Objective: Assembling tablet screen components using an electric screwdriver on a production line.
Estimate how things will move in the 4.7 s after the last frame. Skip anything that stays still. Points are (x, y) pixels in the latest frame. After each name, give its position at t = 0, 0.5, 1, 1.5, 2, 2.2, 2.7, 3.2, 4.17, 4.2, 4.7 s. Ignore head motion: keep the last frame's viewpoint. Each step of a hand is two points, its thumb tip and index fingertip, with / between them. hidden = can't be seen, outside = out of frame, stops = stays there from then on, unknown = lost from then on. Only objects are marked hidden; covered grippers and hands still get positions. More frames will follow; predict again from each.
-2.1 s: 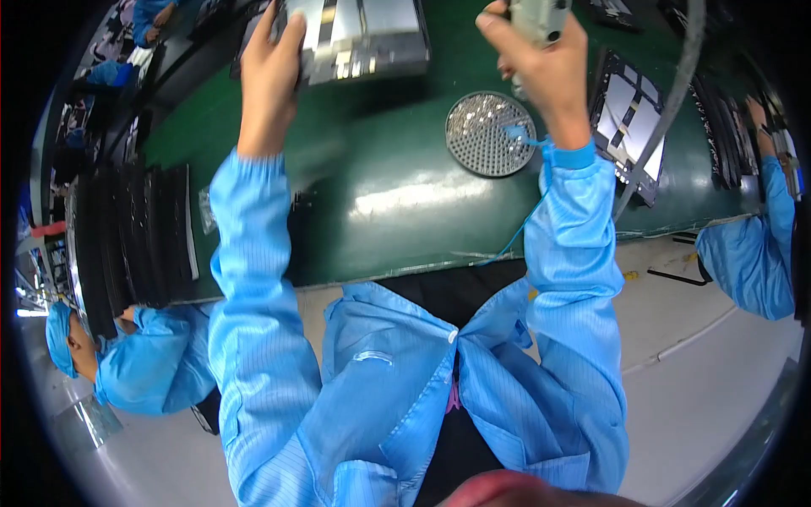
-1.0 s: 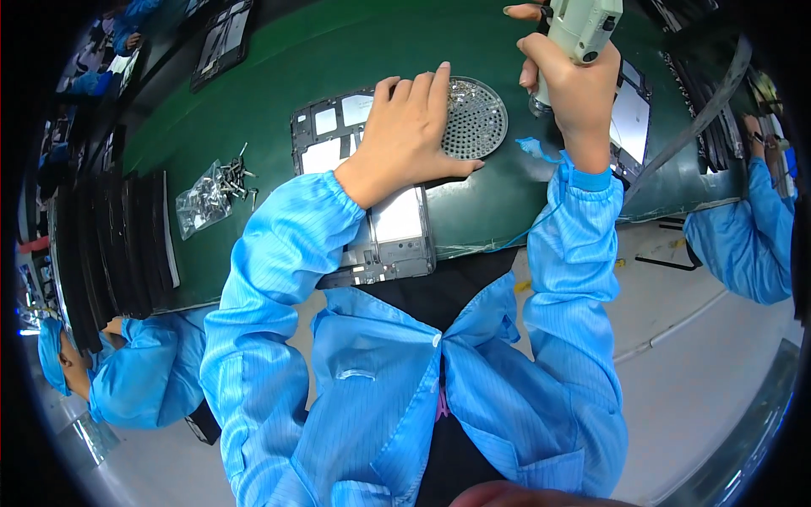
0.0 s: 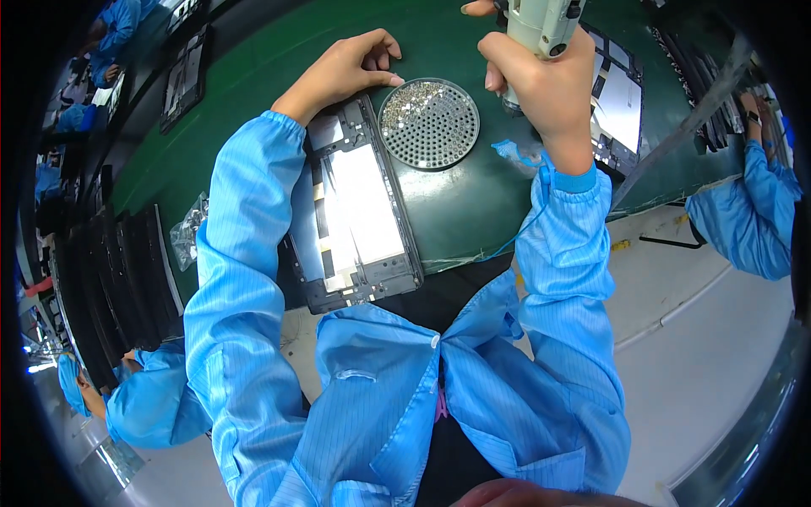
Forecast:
pale green electric screwdriver: (539, 28) (534, 28) (542, 23) (532, 23) (532, 28) (530, 36) (526, 40) (496, 64) (512, 59) (512, 58) (506, 61)
left hand: (400, 80)/(395, 59) (397, 70)/(390, 63) (400, 69)/(394, 61) (393, 69)/(396, 55) (399, 70)/(395, 63) (401, 92)/(398, 84) (412, 99)/(405, 82) (258, 113)/(259, 97) (185, 191)/(180, 180) stops
right hand: (485, 42)/outside (483, 44)/outside (488, 52)/(479, 8) (480, 50)/(471, 0) (481, 53)/(472, 5) (478, 49)/(466, 3) (476, 49)/(462, 11) (438, 92)/(419, 91) (451, 87)/(452, 89) (453, 87)/(454, 90) (452, 87)/(450, 82)

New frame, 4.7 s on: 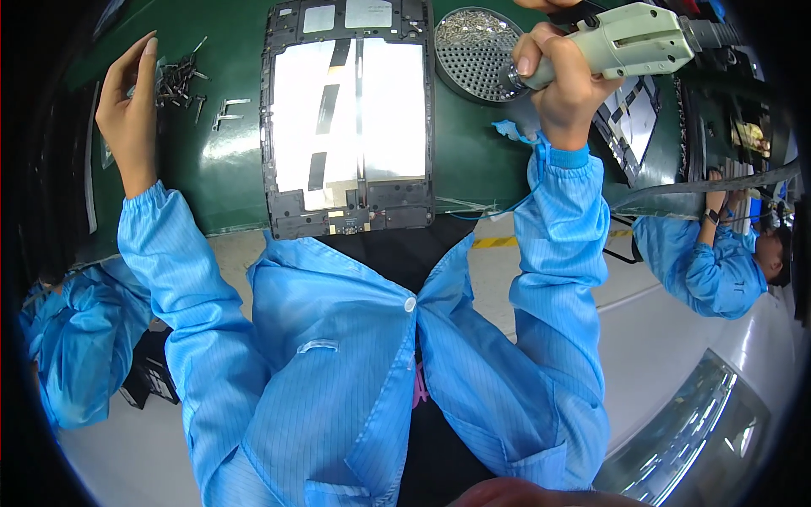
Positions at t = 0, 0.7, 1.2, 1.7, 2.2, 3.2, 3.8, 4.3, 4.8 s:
pale green electric screwdriver: (615, 46) (622, 41) (633, 39) outside outside outside outside (264, 14) (255, 5)
small metal bracket: (227, 118) (227, 118) (228, 121) outside (299, 1) (293, 26) hidden hidden hidden
left hand: (150, 51)/(148, 38) (162, 83)/(157, 73) (222, 120)/(210, 111) (258, 0)/outside (291, 1)/(290, 4) (287, 27)/(298, 26) (281, 26)/(293, 27) (281, 9)/(284, 20) (302, 254)/(319, 260)
right hand: (547, 35)/(550, 30) (554, 32)/(540, 29) (568, 18)/outside outside unknown

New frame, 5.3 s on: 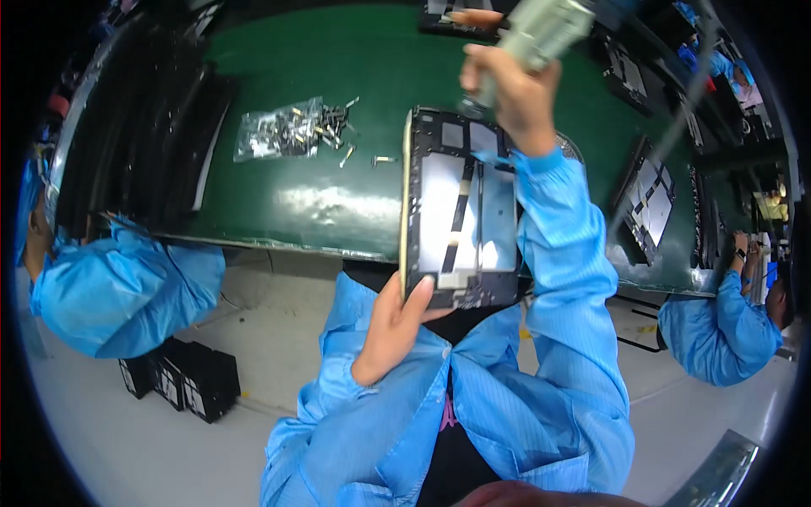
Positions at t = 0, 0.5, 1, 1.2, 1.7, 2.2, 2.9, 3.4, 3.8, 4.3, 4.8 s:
pale green electric screwdriver: (539, 35) (660, 118) (645, 124) (643, 115) (640, 122) (648, 109) (632, 119) (625, 126) (631, 149) (629, 159) (622, 162)
tablet screen assembly with yellowish edge: (461, 209) (574, 12) (643, 9) (643, 9) (643, 9) hidden hidden hidden hidden hidden hidden
black and silver tablet screen assembly: hidden outside outside (430, 0) outside (444, 143) (467, 219) stops
small metal bracket: (384, 160) (384, 160) (384, 160) (384, 160) (384, 160) (381, 157) (377, 154) (411, 81) (443, 93) (393, 58) (392, 54)
left hand: (425, 280)/(436, 262) (509, 9)/(520, 26) (532, 18)/(513, 18) outside outside (404, 167)/(365, 123) (370, 153)/(359, 143) (404, 88)/(397, 82) (440, 95)/(438, 91) (388, 69)/(389, 63) (386, 66)/(382, 57)
right hand: (473, 48)/(465, 19) (629, 117)/(634, 96) (616, 122)/(618, 99) (613, 114)/(615, 91) (605, 123)/(609, 98) (610, 109)/(609, 86) (603, 101)/(620, 65) (601, 110)/(593, 79) (603, 136)/(597, 97) (582, 155)/(575, 157) (582, 152)/(572, 146)

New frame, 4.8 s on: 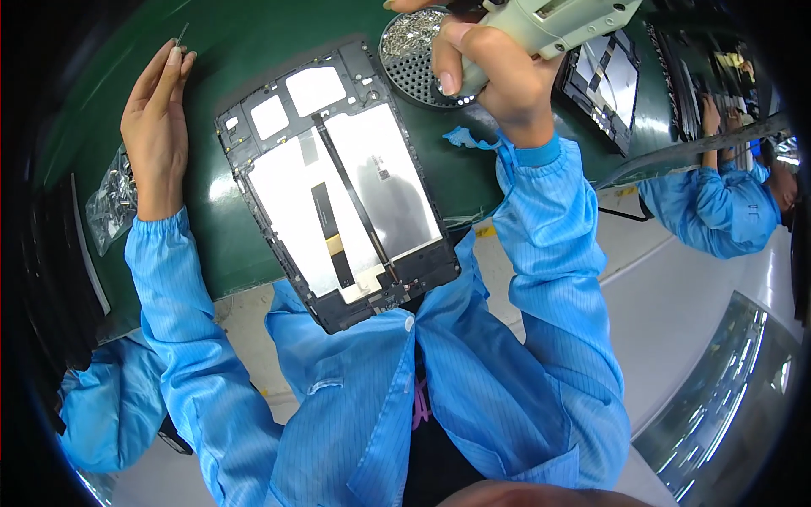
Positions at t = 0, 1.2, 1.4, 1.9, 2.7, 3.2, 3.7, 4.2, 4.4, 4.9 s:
pale green electric screwdriver: (551, 25) outside (257, 29) (195, 72) (199, 94) (198, 101) (171, 127) (181, 87) outside outside
black and silver tablet screen assembly: (337, 190) (337, 190) (337, 190) (337, 190) (337, 190) (337, 190) (337, 190) (337, 190) (332, 200) outside
small metal bracket: (182, 33) (213, 89) (222, 104) (222, 112) (204, 131) hidden hidden hidden hidden hidden
left hand: (169, 57)/(171, 45) (204, 91)/(212, 82) (222, 105)/(231, 99) (229, 108)/(234, 100) (221, 117)/(226, 107) (219, 115)/(224, 110) (152, 89)/(168, 80) (309, 290)/(307, 279) (342, 270)/(340, 247) (140, 116)/(155, 77)
right hand: (469, 26)/(446, 21) outside outside (140, 25)/(124, 13) (153, 56)/(135, 44) (151, 64)/(131, 57) (123, 90)/(114, 93) (143, 78)/(130, 86) (156, 49)/(132, 36) outside

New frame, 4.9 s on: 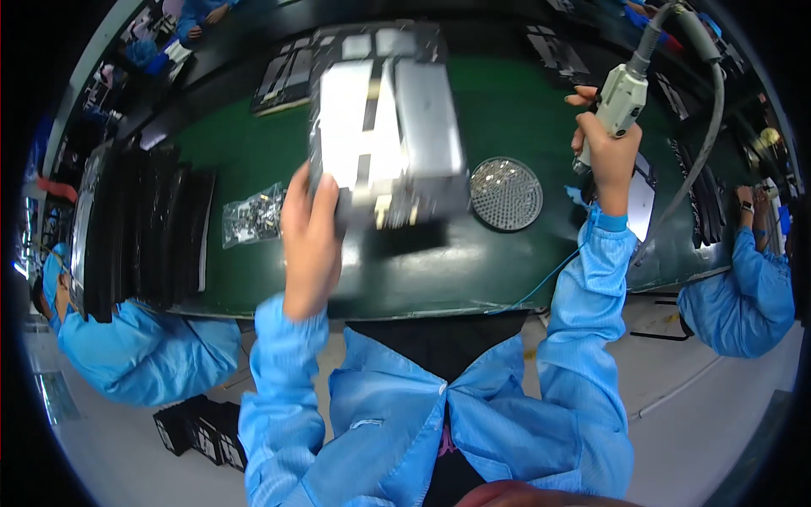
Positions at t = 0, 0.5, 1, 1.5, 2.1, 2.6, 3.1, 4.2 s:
pale green electric screwdriver: (617, 108) (593, 110) (587, 118) (588, 123) (594, 112) (592, 116) (560, 153) (574, 167)
black and silver tablet screen assembly: (387, 124) (472, 49) (449, 52) stops
black and silver tablet screen assembly: hidden (370, 54) (370, 54) (373, 57) (371, 173) (419, 253) stops
small metal bracket: (312, 230) (312, 230) (312, 230) (312, 230) (312, 230) (312, 230) (299, 218) (311, 124)
left hand: (326, 176)/(330, 155) (446, 42)/(444, 51) (425, 38)/(411, 39) (368, 56)/(355, 69) (340, 205)/(305, 178) (339, 254)/(318, 240) (292, 219)/(292, 213) (323, 137)/(307, 121)
right hand: (583, 115)/(578, 91) (564, 119)/(562, 98) (555, 130)/(551, 103) (553, 133)/(548, 107) (557, 124)/(552, 97) (552, 125)/(546, 99) (525, 154)/(516, 124) (524, 174)/(515, 142)

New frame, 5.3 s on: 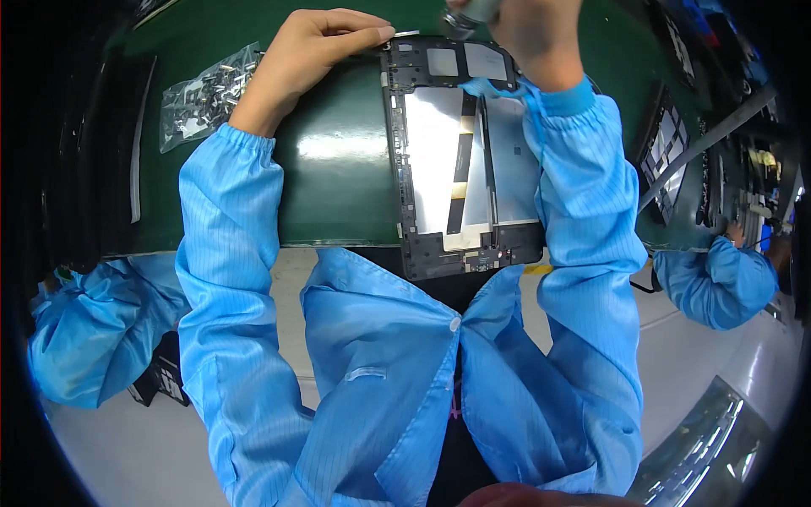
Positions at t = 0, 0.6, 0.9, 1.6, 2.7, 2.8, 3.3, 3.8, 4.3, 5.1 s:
pale green electric screwdriver: (471, 13) (406, 21) (402, 26) (394, 28) (684, 21) (696, 49) (705, 86) (679, 72) (674, 74) (665, 63)
black and silver tablet screen assembly: (463, 158) (463, 158) (463, 158) (463, 158) (451, 188) (434, 212) outside outside outside outside
left hand: (373, 35)/(381, 28) (387, 36)/(391, 36) (389, 35)/(392, 36) (388, 31)/(388, 37) (398, 268)/(405, 257) (385, 276)/(384, 261) outside outside outside unknown
right hand: outside outside outside outside outside (642, 29)/(640, 5) (670, 70)/(675, 50) (648, 59)/(657, 42) (637, 59)/(644, 41) (627, 53)/(634, 33)

